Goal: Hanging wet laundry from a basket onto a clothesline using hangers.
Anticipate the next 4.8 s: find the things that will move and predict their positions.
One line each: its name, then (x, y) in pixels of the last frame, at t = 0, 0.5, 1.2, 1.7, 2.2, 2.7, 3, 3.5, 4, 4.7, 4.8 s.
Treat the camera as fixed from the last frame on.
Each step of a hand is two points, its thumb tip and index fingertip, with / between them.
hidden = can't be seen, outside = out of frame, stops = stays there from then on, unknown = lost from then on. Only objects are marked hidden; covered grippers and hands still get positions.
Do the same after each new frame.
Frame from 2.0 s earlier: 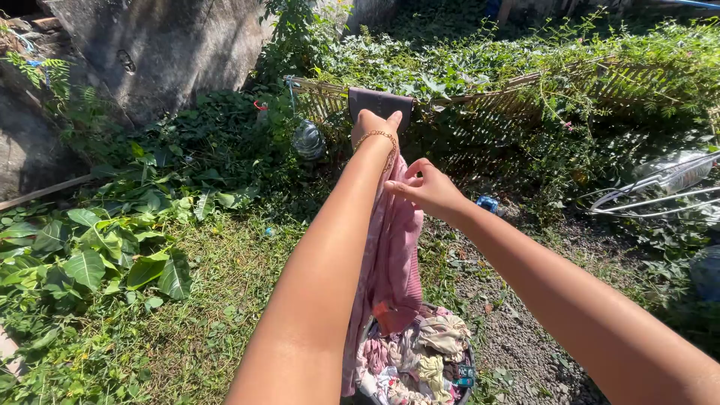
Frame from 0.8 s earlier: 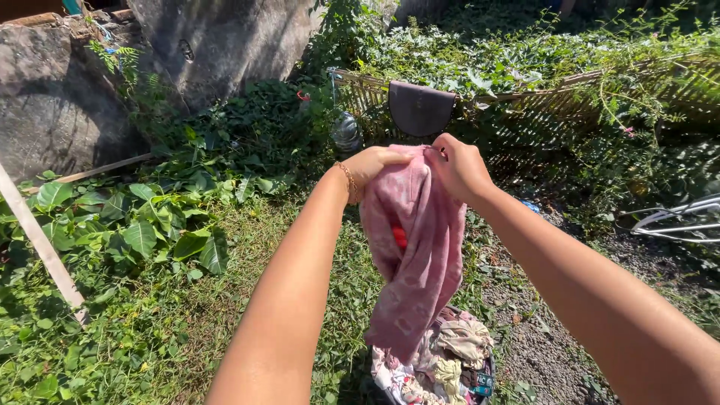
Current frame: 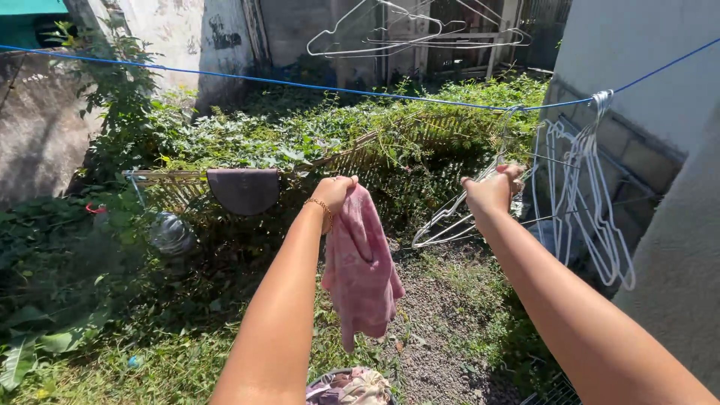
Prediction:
pink knit cardigan: (362, 261) (391, 277) (363, 240) (262, 297) (145, 363) outside outside (148, 395) outside outside outside
gray metal wire hanger: (467, 206) (464, 210) (403, 250) (333, 254) (259, 304) (214, 299) (206, 312) (208, 287) (203, 287) (224, 278) (207, 278)
left hand: (355, 181)/(356, 190) (391, 171)/(391, 183) (367, 170)/(372, 166) (241, 221)/(255, 209) (81, 279)/(100, 267) (37, 327)/(55, 313) (49, 338)/(77, 318) (98, 299)/(100, 300) (57, 305)/(48, 296) outside outside
right hand: (466, 179)/(501, 168) (488, 151)/(482, 156) (378, 231)/(374, 238) (326, 242)/(316, 260) (263, 285)/(261, 318) (224, 264)/(196, 264) (208, 266)/(187, 271) (195, 261)/(177, 251) (227, 230)/(187, 249) outside (183, 402)/(161, 396)

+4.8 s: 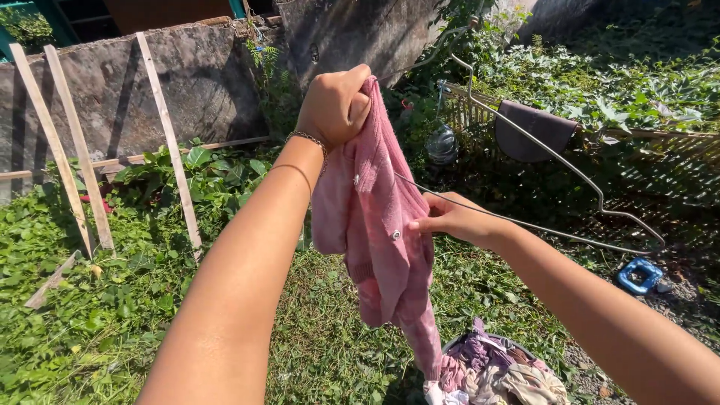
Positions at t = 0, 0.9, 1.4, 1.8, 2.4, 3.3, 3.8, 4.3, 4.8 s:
pink knit cardigan: (380, 219) (426, 223) (429, 225) (422, 230) (409, 244) (409, 258) (414, 277) (408, 246) (391, 248)
gray metal wire hanger: (472, 146) (526, 138) (411, 153) (411, 164) (425, 243) (495, 244) (477, 252) (463, 221) (397, 260)
left hand: (365, 92)/(359, 85) (420, 89)/(414, 85) (335, 143)/(331, 141) (342, 133)/(335, 141) (378, 185)/(368, 192) (438, 190)/(435, 200) (432, 186)/(425, 185) (421, 185)/(412, 182) (382, 228)/(382, 223)
right hand: (411, 226)/(400, 217) (472, 262)/(452, 264) (551, 188)/(521, 184) (533, 158)/(529, 162) (520, 169)/(518, 181) (452, 221)/(447, 227) (426, 208)/(418, 211) (443, 165)/(443, 169) (503, 116)/(503, 129)

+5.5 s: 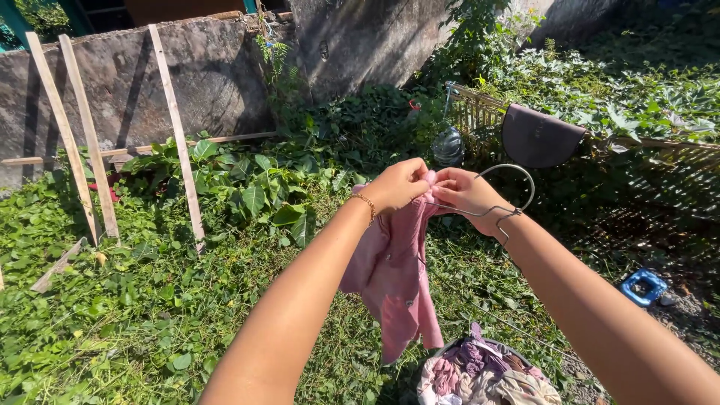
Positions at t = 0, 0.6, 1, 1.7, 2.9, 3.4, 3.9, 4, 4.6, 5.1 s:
pink knit cardigan: (396, 264) (415, 257) (414, 248) (367, 237) (437, 236) (424, 255) (402, 245) (400, 251) (451, 215) (544, 191)
gray metal wire hanger: (484, 253) (468, 229) (435, 176) (475, 127) (430, 150) (405, 189) (420, 158) (429, 156) (462, 149) (574, 95)
left hand: (428, 187)/(421, 183) (429, 172)/(421, 181) (379, 195)/(371, 197) (405, 105)/(379, 126) (363, 134)/(353, 157) (352, 158)/(343, 168) (386, 144)/(369, 154) (399, 147)/(380, 156) (408, 128)/(405, 106) (521, 89)/(498, 80)
right hand: (436, 186)/(428, 185) (480, 148)/(480, 149) (602, 170)/(602, 159) (474, 222)/(475, 228) (495, 192)/(492, 197) (527, 199)/(511, 206) (442, 193)/(443, 186) (422, 183)/(436, 178) (503, 149)/(506, 156) (621, 82)/(631, 78)

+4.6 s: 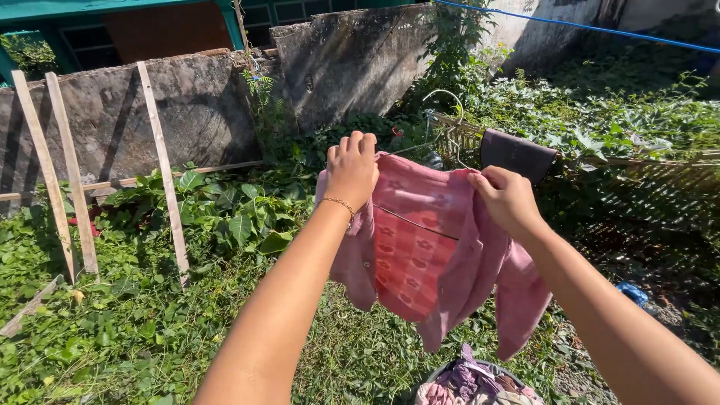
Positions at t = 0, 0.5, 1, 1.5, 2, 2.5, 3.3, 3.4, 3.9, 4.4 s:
pink knit cardigan: (428, 242) (514, 217) (593, 227) (613, 234) (586, 255) (595, 207) (587, 266) (584, 270) (581, 282) (563, 282)
gray metal wire hanger: (433, 178) (531, 126) (630, 134) (646, 140) (607, 171) (616, 89) (608, 168) (604, 178) (587, 201) (578, 211)
left hand: (381, 160)/(376, 140) (484, 120)/(463, 113) (538, 145)/(532, 138) (579, 122)/(576, 116) (591, 89)/(584, 80) (586, 98)/(589, 93) (574, 205)/(583, 192) (573, 213)/(580, 203) (561, 244)/(561, 236) (496, 262)/(493, 268)
right hand: (471, 176)/(475, 183) (567, 114)/(577, 109) (657, 127)/(651, 102) (643, 150)/(641, 131) (625, 145)/(626, 137) (625, 81)/(627, 74) (613, 179)/(609, 167) (605, 191)/(605, 182) (592, 230)/(615, 213) (558, 256)/(561, 244)

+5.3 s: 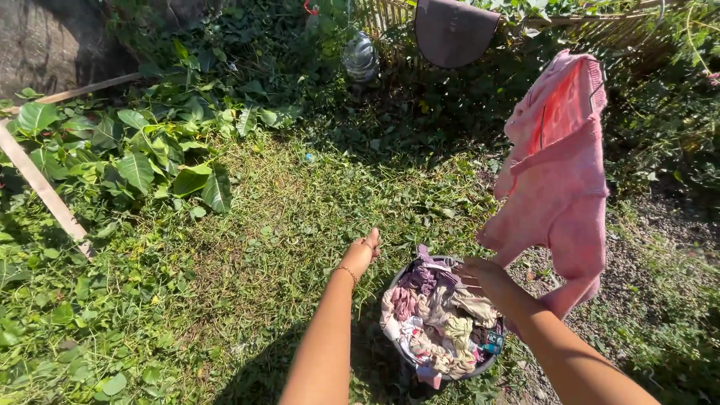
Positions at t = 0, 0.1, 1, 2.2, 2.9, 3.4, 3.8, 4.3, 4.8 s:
cream printed shorts: (472, 306) (472, 306) (472, 306) (440, 320) (389, 321) (417, 312) (422, 311) (417, 251) (420, 135)
left hand: (376, 228)/(380, 246) (374, 229)/(375, 251) (383, 287)/(382, 296) (397, 317)/(405, 321) (376, 309)/(373, 311) (382, 316)/(378, 305) (412, 318)/(413, 302) (399, 229)/(401, 219) (424, 87)/(433, 76)
right hand: (463, 265)/(458, 262) (465, 263)/(460, 259) (464, 314)/(471, 312) (406, 349)/(413, 346) (424, 383)/(436, 362) (460, 331)/(461, 328) (441, 310)/(441, 309) (450, 222)/(448, 218) (516, 56)/(511, 58)

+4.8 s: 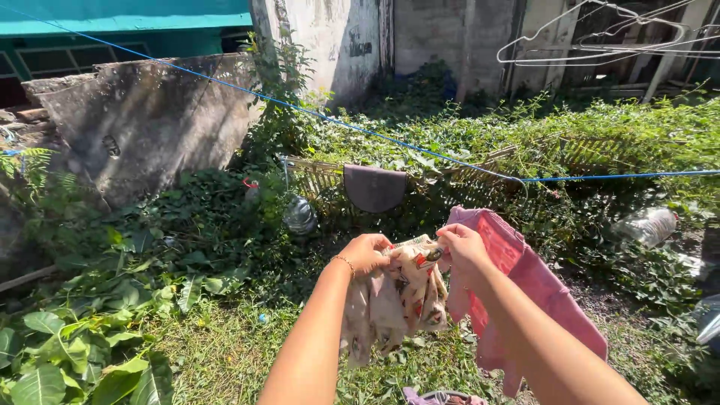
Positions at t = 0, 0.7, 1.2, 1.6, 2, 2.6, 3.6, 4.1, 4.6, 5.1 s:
cream printed shorts: (396, 295) (480, 227) (569, 253) (592, 257) (610, 276) (673, 298) (458, 219) (381, 272) (355, 282) (368, 256)
white hanger: hidden hidden outside outside outside outside outside (465, 235) (451, 212) (449, 213)
left hand: (390, 262)/(393, 252) (511, 151)/(504, 148) (629, 171)/(609, 162) (666, 174)/(641, 165) (697, 193)/(668, 176) outside (517, 157)/(515, 131) (393, 203)/(412, 187) (347, 239)/(346, 228) (354, 228)/(323, 222)
right hand: (440, 233)/(437, 234) (628, 147)/(628, 155) outside outside outside outside (689, 43)/(676, 41) (425, 193)/(424, 179) (395, 222)/(396, 219) (412, 186)/(426, 188)

